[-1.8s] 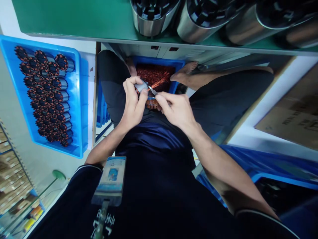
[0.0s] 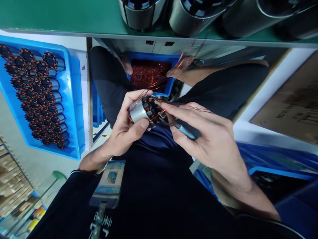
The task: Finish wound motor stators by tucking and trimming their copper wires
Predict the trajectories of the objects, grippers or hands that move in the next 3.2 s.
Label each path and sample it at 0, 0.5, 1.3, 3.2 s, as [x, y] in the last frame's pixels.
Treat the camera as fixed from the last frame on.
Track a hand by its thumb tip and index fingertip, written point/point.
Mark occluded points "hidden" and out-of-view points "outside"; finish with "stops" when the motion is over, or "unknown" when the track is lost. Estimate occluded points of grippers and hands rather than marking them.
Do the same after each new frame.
copper-wound stator: [145, 112] [145, 112] [150, 114] [155, 113]
blue-handled wire cutters: [178, 126] [176, 128] [177, 124] [180, 103]
left hand: [145, 123]/[152, 93] [151, 125]/[155, 97] [148, 119]/[157, 95] [170, 145]/[142, 108]
right hand: [171, 125]/[156, 106] [164, 128]/[155, 112] [169, 122]/[156, 109] [166, 115]/[160, 125]

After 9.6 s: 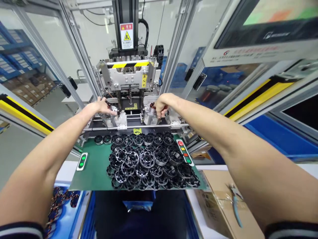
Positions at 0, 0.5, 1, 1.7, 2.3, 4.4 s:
copper-wound stator: [112, 110] [86, 164] [86, 177] stops
copper-wound stator: [154, 107] [96, 144] [97, 165] stops
unwound steel stator core: [107, 139] [106, 140] [105, 141] [100, 146] [138, 164] [155, 106]
unwound steel stator core: [99, 140] [99, 140] [99, 140] [72, 153] [109, 179] [103, 177]
left hand: [118, 110]/[105, 108] [88, 171]/[79, 174] [93, 165]/[91, 158] [75, 157]/[78, 156] [111, 186]/[113, 182] [103, 186]/[103, 167]
right hand: [150, 111]/[155, 108] [108, 154]/[111, 152] [102, 151]/[104, 145] [88, 150]/[100, 151] [134, 175]/[129, 153] [157, 113]/[154, 105]

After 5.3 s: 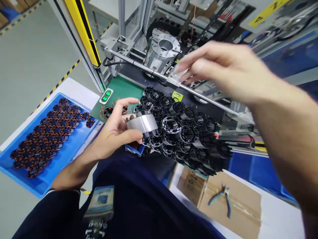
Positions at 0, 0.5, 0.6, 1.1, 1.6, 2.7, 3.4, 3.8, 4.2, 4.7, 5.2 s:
unwound steel stator core: [143, 124] [143, 103] [155, 75] [167, 40] [168, 39] [168, 40] [169, 39] [169, 39] [173, 23] [157, 39] [169, 15]
left hand: [139, 132]/[136, 103] [113, 109]/[104, 86] [95, 94]/[89, 88] [95, 100]/[96, 99] [99, 101]/[99, 100] stops
right hand: [186, 66]/[182, 66] [144, 114]/[159, 103] [149, 86]/[157, 71] [162, 53]/[168, 33] [165, 51]/[166, 36] [167, 51]/[167, 35] [168, 51]/[168, 35] [166, 57]/[164, 40] [167, 40]/[170, 23] [160, 49]/[148, 44] [166, 32]/[164, 16]

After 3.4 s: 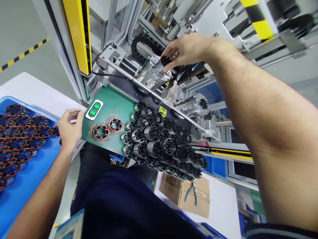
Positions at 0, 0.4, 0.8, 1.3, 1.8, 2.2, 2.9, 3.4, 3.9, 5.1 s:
copper-wound stator: [101, 133] [101, 133] [101, 133] [101, 133] [101, 133] [101, 133] [101, 133] [101, 133] [101, 133] [84, 134]
unwound steel stator core: [164, 62] [165, 62] [175, 52] [204, 90] [187, 52] [167, 63] [164, 60] [163, 65] stops
left hand: [81, 113]/[81, 112] [82, 114]/[81, 113] [81, 114]/[81, 113] [81, 114]/[79, 112] [82, 114]/[80, 112] [82, 114]/[80, 113] [82, 114]/[81, 113] [83, 114]/[81, 114] [82, 114]/[79, 113] [98, 133]/[86, 125]
right hand: [163, 72]/[162, 57] [160, 77]/[158, 60] [168, 66]/[169, 49] [213, 105]/[179, 82] [184, 68]/[174, 46] [159, 74]/[163, 56] [158, 66]/[159, 51] [145, 28]/[140, 46] [192, 17]/[169, 34] [189, 161]/[186, 159]

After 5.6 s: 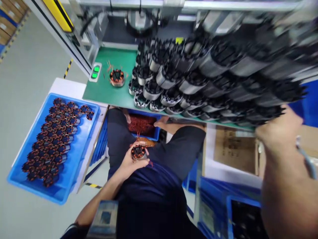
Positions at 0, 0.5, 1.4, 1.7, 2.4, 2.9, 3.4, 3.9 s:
copper-wound stator: [139, 153] [144, 148] [152, 141] [154, 146] [150, 137] [150, 152] [151, 157] [149, 146]
left hand: [149, 161]/[144, 145] [159, 168]/[152, 138] [163, 142]/[156, 134] [167, 162]/[152, 137] [158, 150]/[156, 134] [163, 165]/[160, 144] [161, 171]/[163, 144] [166, 160]/[160, 136]
right hand: [244, 111]/[252, 113] [213, 153]/[210, 133] [169, 178]/[166, 166] [173, 153]/[172, 145] [168, 164]/[172, 160] [158, 151]/[158, 154] [171, 151]/[175, 148] [169, 163]/[170, 153]

